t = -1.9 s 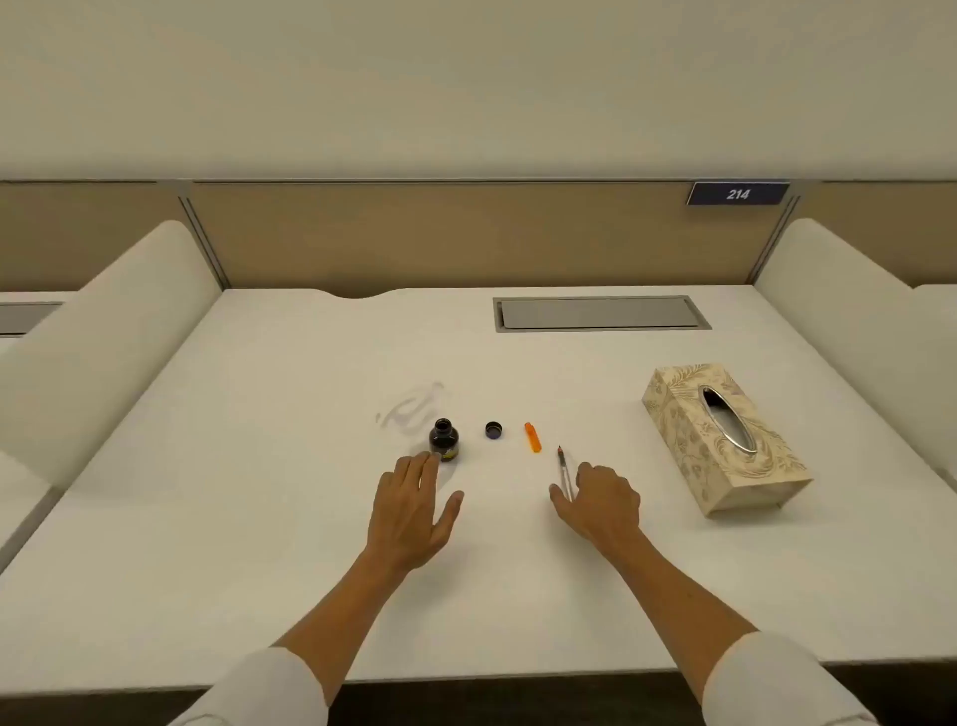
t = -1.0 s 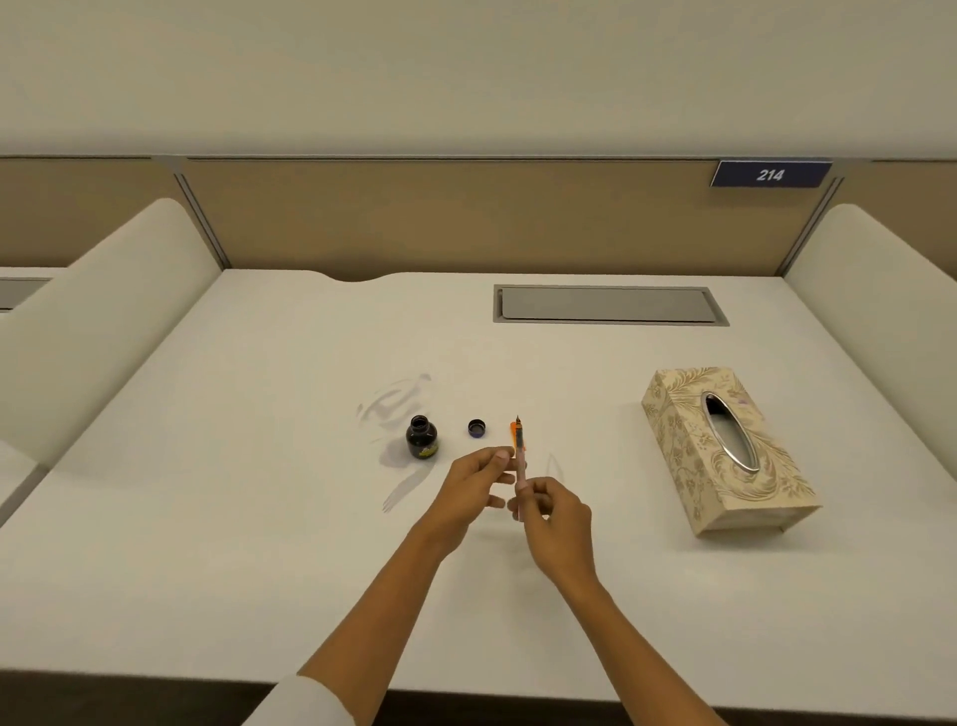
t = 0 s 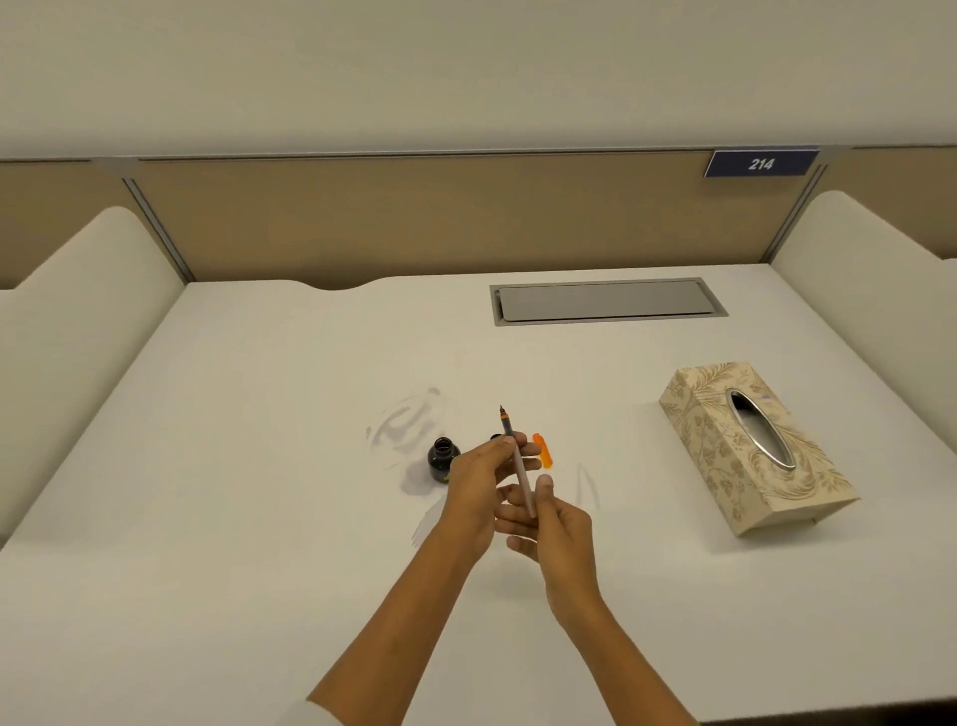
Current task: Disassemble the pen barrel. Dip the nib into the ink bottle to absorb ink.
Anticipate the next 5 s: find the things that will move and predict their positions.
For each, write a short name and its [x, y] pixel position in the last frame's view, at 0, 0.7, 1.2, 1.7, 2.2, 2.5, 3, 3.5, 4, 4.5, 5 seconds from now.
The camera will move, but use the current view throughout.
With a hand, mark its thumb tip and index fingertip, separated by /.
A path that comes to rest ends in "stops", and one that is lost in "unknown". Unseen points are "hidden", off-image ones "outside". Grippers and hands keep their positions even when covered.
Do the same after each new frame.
fountain pen nib section with red converter: [511, 437] [508, 431] [518, 427] [523, 434] [526, 437] [524, 436] [518, 442] [515, 456] [500, 462] [479, 457] [470, 439]
silver pen barrel: [525, 485] [522, 476] [527, 475] [539, 474] [544, 486] [540, 484] [543, 505] [588, 549] [573, 541] stops
left hand: [510, 444]/[529, 445] [503, 436]/[523, 437] [516, 433]/[535, 432] [522, 441]/[541, 441] [525, 441]/[542, 442] [522, 440]/[540, 442] [515, 437]/[533, 437] [510, 445]/[525, 442] [492, 450]/[510, 447] [470, 448]/[483, 446] [445, 451]/[437, 461]
right hand: [537, 480]/[507, 495] [532, 477]/[510, 480] [539, 486]/[537, 478] [537, 485]/[533, 481] [552, 478]/[527, 488] [550, 475]/[527, 484] [545, 526]/[554, 508] [584, 564]/[592, 543] [528, 524]/[546, 478] [498, 470]/[492, 462] [484, 443]/[481, 435]

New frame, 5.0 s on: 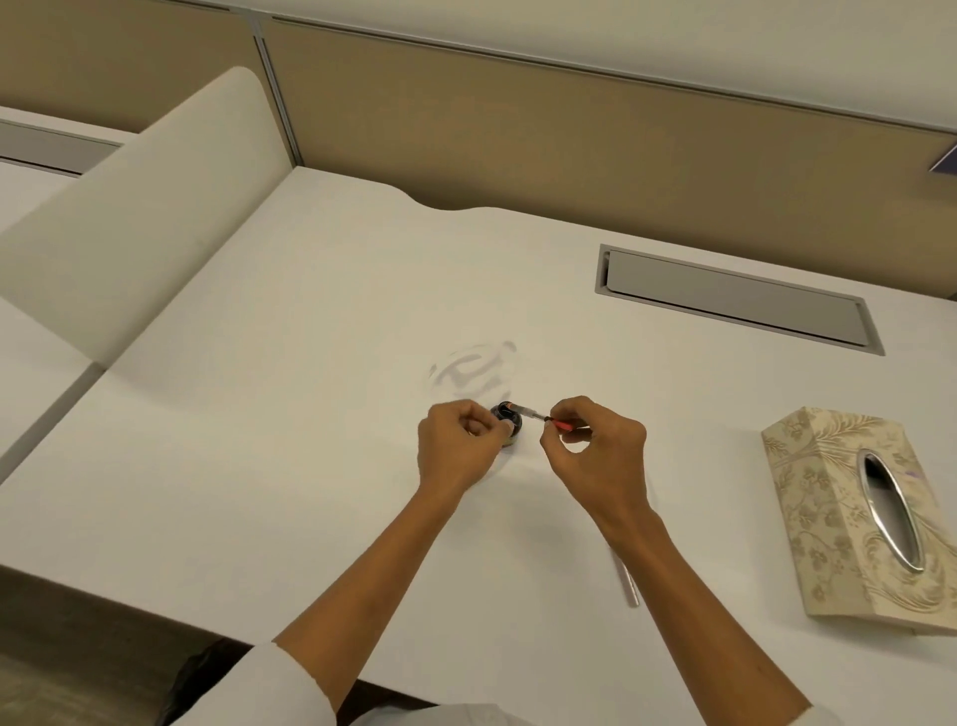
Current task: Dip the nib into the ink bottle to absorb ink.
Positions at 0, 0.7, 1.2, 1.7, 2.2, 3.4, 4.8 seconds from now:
fountain pen nib section with red converter: [540, 416] [511, 400] [510, 400] stops
left hand: [510, 421]/[498, 430] [518, 405]/[516, 392] [513, 401]/[517, 389] [509, 403]/[517, 390] [509, 403]/[516, 395] [508, 409]/[513, 406] [512, 411]/[513, 405]
right hand: [554, 427]/[554, 418] [527, 390]/[509, 384] [521, 391]/[508, 383] [523, 392]/[504, 392] [519, 391]/[501, 392] [516, 404]/[531, 404] [522, 400]/[521, 399]

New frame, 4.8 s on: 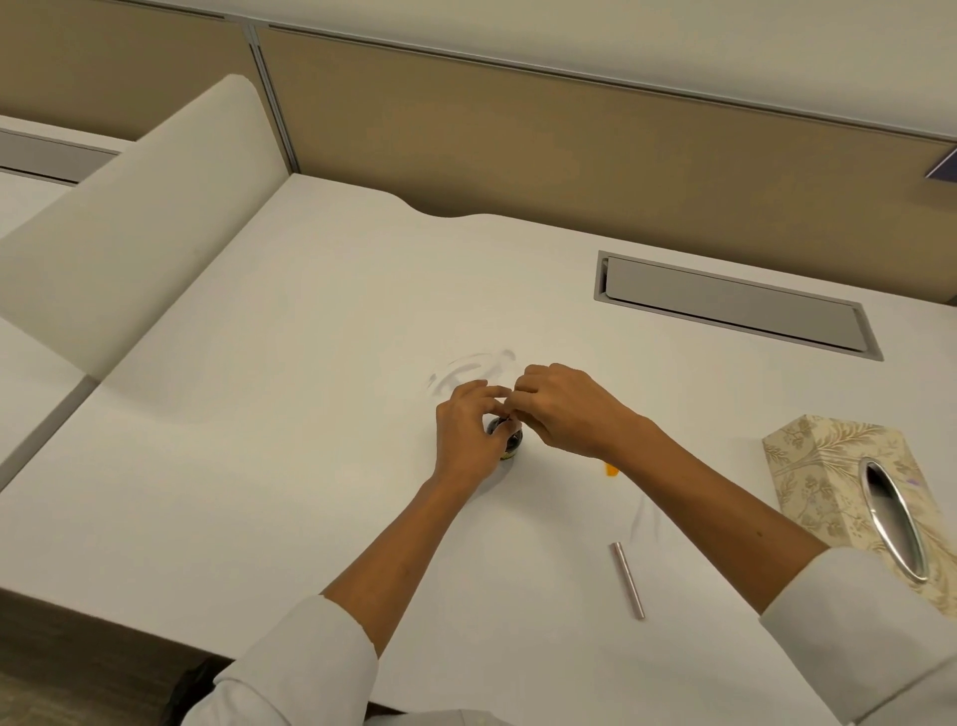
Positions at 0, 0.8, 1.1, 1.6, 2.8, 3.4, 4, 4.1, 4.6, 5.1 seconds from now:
fountain pen nib section with red converter: [505, 416] [505, 416] [507, 416] hidden [503, 409] [531, 417] [542, 424] stops
left hand: [513, 422]/[514, 416] [511, 424]/[515, 418] [514, 424]/[514, 416] [508, 424]/[513, 414] [514, 423]/[509, 417] [497, 428]/[475, 389] [401, 404]/[457, 418] [395, 414]/[461, 422] [399, 430]/[464, 438] [385, 439]/[458, 441]
right hand: [523, 411]/[522, 410] [509, 407]/[528, 409] [524, 410]/[524, 411] [511, 415]/[511, 406] [532, 407]/[536, 414] [548, 403]/[545, 405] [573, 418]/[569, 411] [577, 415]/[576, 409] [589, 423]/[589, 420] [592, 424]/[599, 418]

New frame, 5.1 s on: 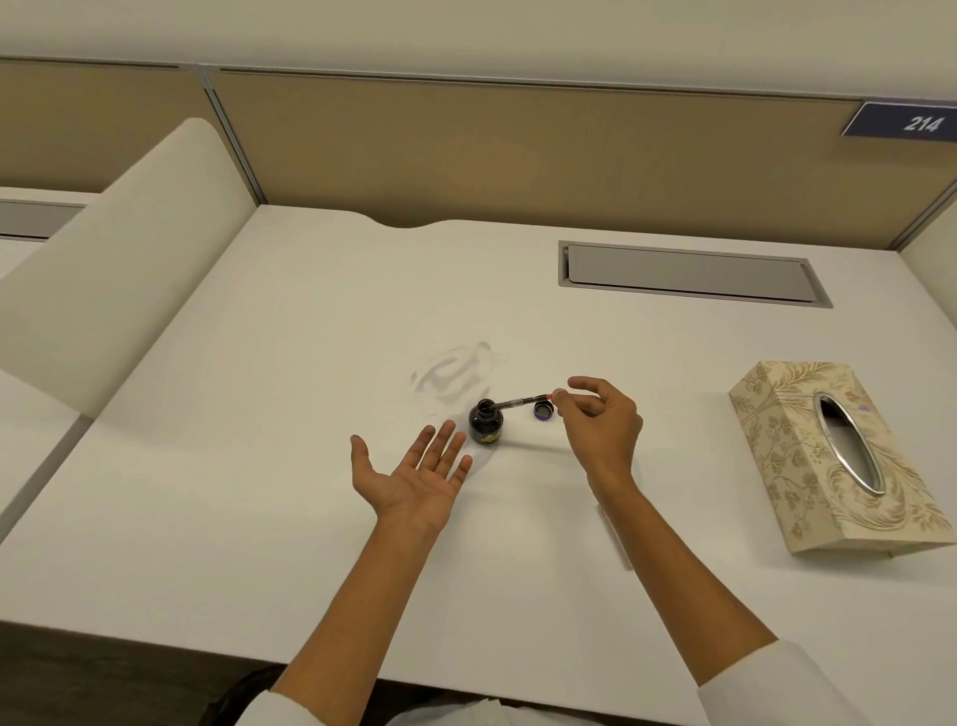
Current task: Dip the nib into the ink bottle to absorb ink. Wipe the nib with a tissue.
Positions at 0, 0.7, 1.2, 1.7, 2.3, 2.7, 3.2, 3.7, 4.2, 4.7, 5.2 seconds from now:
fountain pen nib section with red converter: [522, 401] [528, 399] [529, 405] [566, 397] [665, 405] [757, 442] [779, 456] [754, 437] [740, 434] [710, 425] [656, 421]
white tissue: hidden hidden hidden hidden hidden hidden hidden hidden hidden [864, 416] [673, 385]
left hand: [370, 429]/[441, 426] [382, 424]/[452, 423] [525, 431]/[532, 429] [576, 412]/[590, 413] [664, 417]/[684, 422] [759, 455]/[780, 461] [786, 470]/[807, 474] [762, 450]/[778, 451] [747, 447]/[767, 448] [716, 438]/[736, 438] [660, 431]/[679, 436]
right hand: [561, 391]/[567, 385] [564, 392]/[573, 388] [562, 435]/[561, 432] [605, 431]/[584, 437] [792, 417]/[735, 423] [858, 440]/[857, 434] [847, 459]/[833, 443] [850, 441]/[849, 446] [843, 440]/[854, 450] [893, 414]/[907, 416] [684, 372]/[670, 386]

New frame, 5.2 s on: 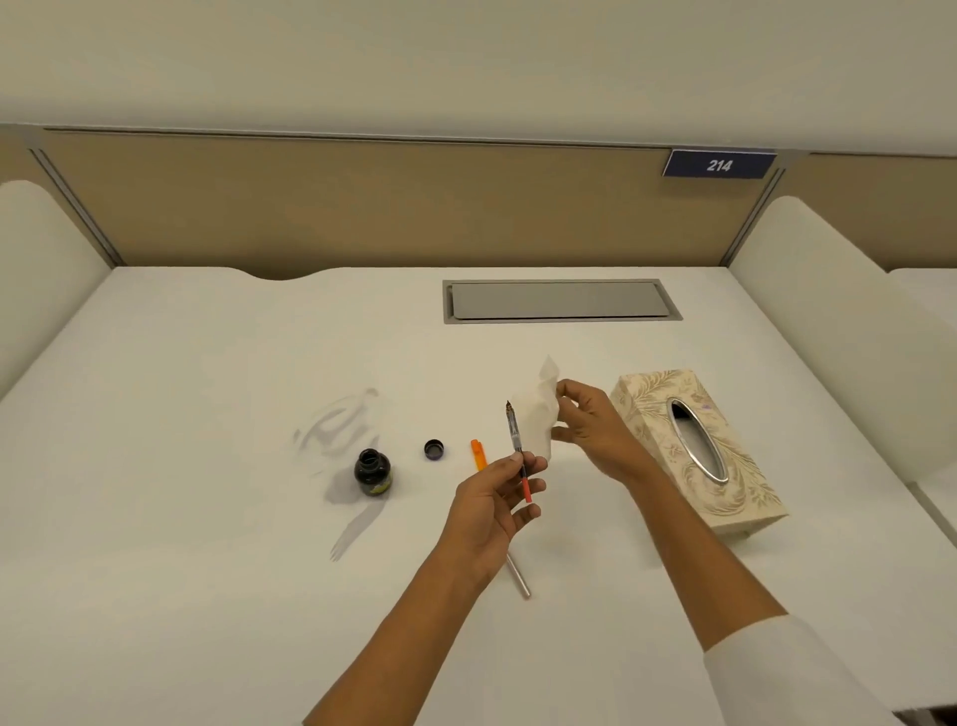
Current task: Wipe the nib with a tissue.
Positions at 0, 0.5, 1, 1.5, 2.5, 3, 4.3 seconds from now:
fountain pen nib section with red converter: [519, 449] [475, 451] [458, 454] [462, 462] [462, 452] [492, 446] [447, 445]
white tissue: [538, 410] [460, 417] [437, 401] [434, 405] [438, 403] [408, 396] [435, 395]
left hand: [524, 458]/[540, 460] [481, 460]/[494, 465] [455, 449]/[471, 463] [433, 414]/[450, 410] [426, 409]/[428, 402] [396, 397]/[393, 394] [421, 399]/[419, 380]
right hand: [544, 397]/[538, 411] [484, 408]/[461, 423] [449, 402]/[461, 403] [437, 414]/[439, 415] [457, 447]/[455, 448] [509, 456]/[502, 460] [435, 438]/[439, 432]

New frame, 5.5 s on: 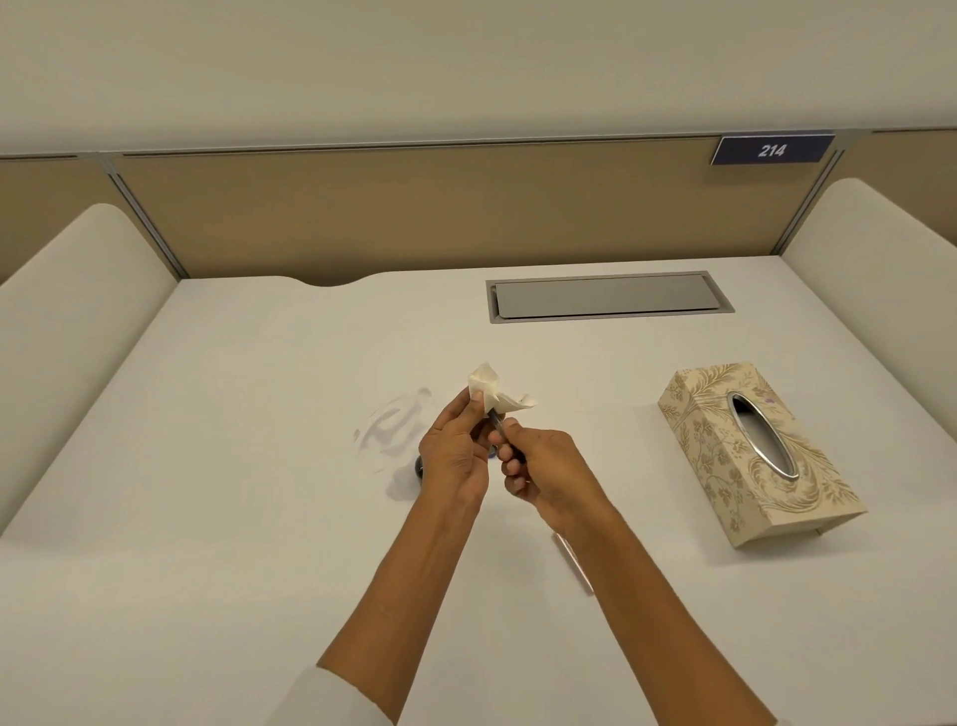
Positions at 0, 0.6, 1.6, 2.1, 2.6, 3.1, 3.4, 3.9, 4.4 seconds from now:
fountain pen nib section with red converter: [505, 430] [511, 441] [503, 416] [513, 411] [521, 411] [514, 413] [514, 426] [511, 435] [523, 430]
white tissue: [496, 392] [501, 390] [503, 390] [504, 389] [509, 385] [507, 384] [503, 386] [493, 400] [500, 413]
left hand: [485, 398]/[482, 390] [490, 398]/[483, 391] [488, 396]/[484, 382] [497, 394]/[495, 375] [505, 391]/[499, 377] [503, 392]/[492, 379] [496, 397]/[482, 384] [491, 410]/[478, 402] [494, 423]/[491, 416]
right hand: [506, 419]/[489, 442] [507, 423]/[495, 439] [507, 413]/[493, 434] [514, 406]/[503, 435] [521, 412]/[518, 417] [513, 407]/[509, 428] [521, 411]/[502, 443] [524, 427]/[509, 453] [527, 425]/[514, 434]

